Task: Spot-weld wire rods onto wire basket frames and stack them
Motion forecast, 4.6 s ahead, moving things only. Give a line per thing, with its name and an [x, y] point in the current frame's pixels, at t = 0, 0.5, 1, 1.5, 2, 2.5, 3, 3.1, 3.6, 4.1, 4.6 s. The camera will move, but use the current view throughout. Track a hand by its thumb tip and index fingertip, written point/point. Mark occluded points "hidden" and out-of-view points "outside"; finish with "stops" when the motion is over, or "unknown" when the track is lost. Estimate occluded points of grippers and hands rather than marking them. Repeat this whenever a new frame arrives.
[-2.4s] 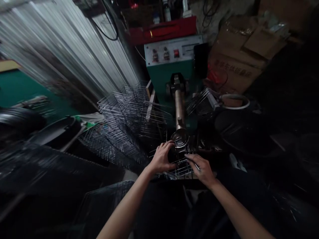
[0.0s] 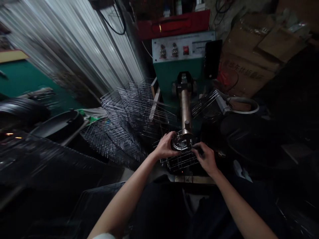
wire basket frame: [181, 153] [182, 149] [175, 152] [204, 171] [209, 166] [208, 164] [205, 159] [205, 158] [200, 154] [195, 151] [190, 152]
bunch of short wire rods: [200, 152] [209, 155] [209, 174] [205, 186] [208, 184] [207, 181] [204, 172] [205, 172] [198, 158] [200, 151] [200, 151]
left hand: [179, 153]/[178, 135] [172, 162]/[165, 132] [163, 166]/[157, 148] [194, 183]/[185, 154] [199, 178]/[188, 150] [198, 177]/[187, 150] [196, 170]/[185, 146] [196, 170]/[185, 146] [191, 161]/[183, 140] [189, 154]/[181, 134] [186, 155]/[179, 133]
right hand: [192, 149]/[193, 148] [204, 154]/[204, 154] [208, 179]/[212, 180] [195, 182]/[191, 180] [202, 176]/[192, 171] [200, 175]/[191, 170] [197, 168]/[189, 163] [197, 168]/[189, 163] [193, 157]/[190, 153] [193, 149]/[193, 149] [193, 149]/[193, 149]

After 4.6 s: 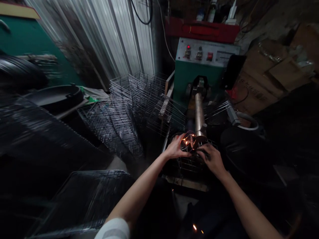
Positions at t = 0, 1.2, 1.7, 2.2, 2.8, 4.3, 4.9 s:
wire basket frame: [193, 154] [183, 162] [206, 171] [209, 167] [208, 165] [197, 154] [193, 154]
bunch of short wire rods: [205, 154] [221, 189] [204, 183] [206, 182] [206, 177] [204, 154] [204, 155]
left hand: [189, 156]/[185, 133] [164, 174]/[161, 149] [191, 179]/[188, 151] [195, 174]/[190, 149] [196, 170]/[189, 147] [190, 153]/[185, 133] [189, 154]/[186, 134]
right hand: [199, 152]/[198, 151] [211, 200]/[201, 194] [197, 179]/[192, 176] [202, 174]/[194, 170] [201, 169]/[194, 166] [199, 150]/[198, 152] [199, 151]/[198, 153]

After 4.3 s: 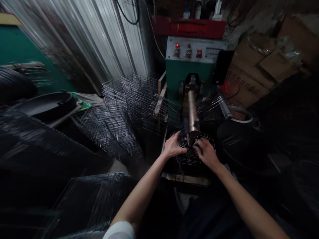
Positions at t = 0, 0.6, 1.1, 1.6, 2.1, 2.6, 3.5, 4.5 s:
wire basket frame: [193, 149] [189, 150] [189, 151] [191, 150] [193, 173] [204, 164] [203, 160] [196, 146]
bunch of short wire rods: [200, 149] [200, 150] [218, 156] [218, 164] [204, 190] [202, 178] [203, 169] [200, 150]
left hand: [186, 150]/[181, 131] [186, 151]/[182, 131] [175, 168]/[163, 142] [175, 167]/[171, 149] [175, 182]/[171, 156] [192, 174]/[185, 149] [192, 165]/[185, 144] [188, 149]/[181, 131]
right hand: [195, 146]/[194, 148] [195, 147]/[194, 149] [215, 155]/[214, 153] [222, 171]/[221, 167] [201, 196]/[192, 188] [200, 174]/[190, 169] [198, 163]/[191, 160] [194, 146]/[193, 147]

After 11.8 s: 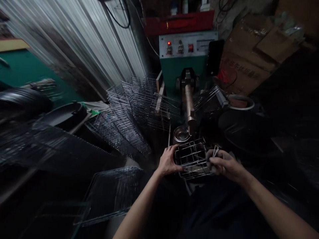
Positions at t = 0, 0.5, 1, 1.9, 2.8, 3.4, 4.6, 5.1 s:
wire basket frame: [194, 159] [196, 152] [196, 153] [190, 141] [187, 138] [197, 164] [195, 147] [192, 141]
bunch of short wire rods: [215, 153] [201, 161] [202, 161] [200, 146] [221, 138] [203, 171] [200, 154] [199, 146]
left hand: [182, 169]/[179, 146] [189, 160]/[183, 140] [188, 158]/[182, 138] [189, 143]/[181, 128] [179, 152]/[172, 135] [191, 170]/[188, 145] [191, 152]/[185, 133] [190, 144]/[183, 126]
right hand: [211, 159]/[207, 158] [200, 159]/[192, 155] [200, 158]/[192, 155] [195, 140]/[194, 140] [217, 142]/[220, 143] [197, 167]/[195, 168] [200, 151]/[191, 147] [195, 142]/[195, 141]

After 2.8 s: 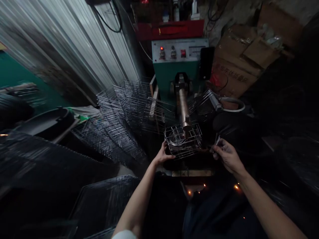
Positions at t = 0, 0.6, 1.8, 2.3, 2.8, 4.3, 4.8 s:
wire basket frame: [183, 141] [194, 168] [191, 151] [188, 145] [186, 142] hidden [192, 162]
bunch of short wire rods: [217, 141] [200, 176] [197, 158] [195, 149] [197, 142] [224, 159] [197, 168]
left hand: [176, 157]/[168, 139] [189, 175]/[184, 149] [187, 157]/[181, 137] [186, 148]/[179, 130] [183, 142]/[177, 122] unknown
right hand: [213, 146]/[216, 146] [195, 172]/[192, 173] [196, 155]/[187, 152] [191, 146]/[192, 144] [193, 138]/[193, 138] [217, 163]/[214, 161] [194, 167]/[188, 164]

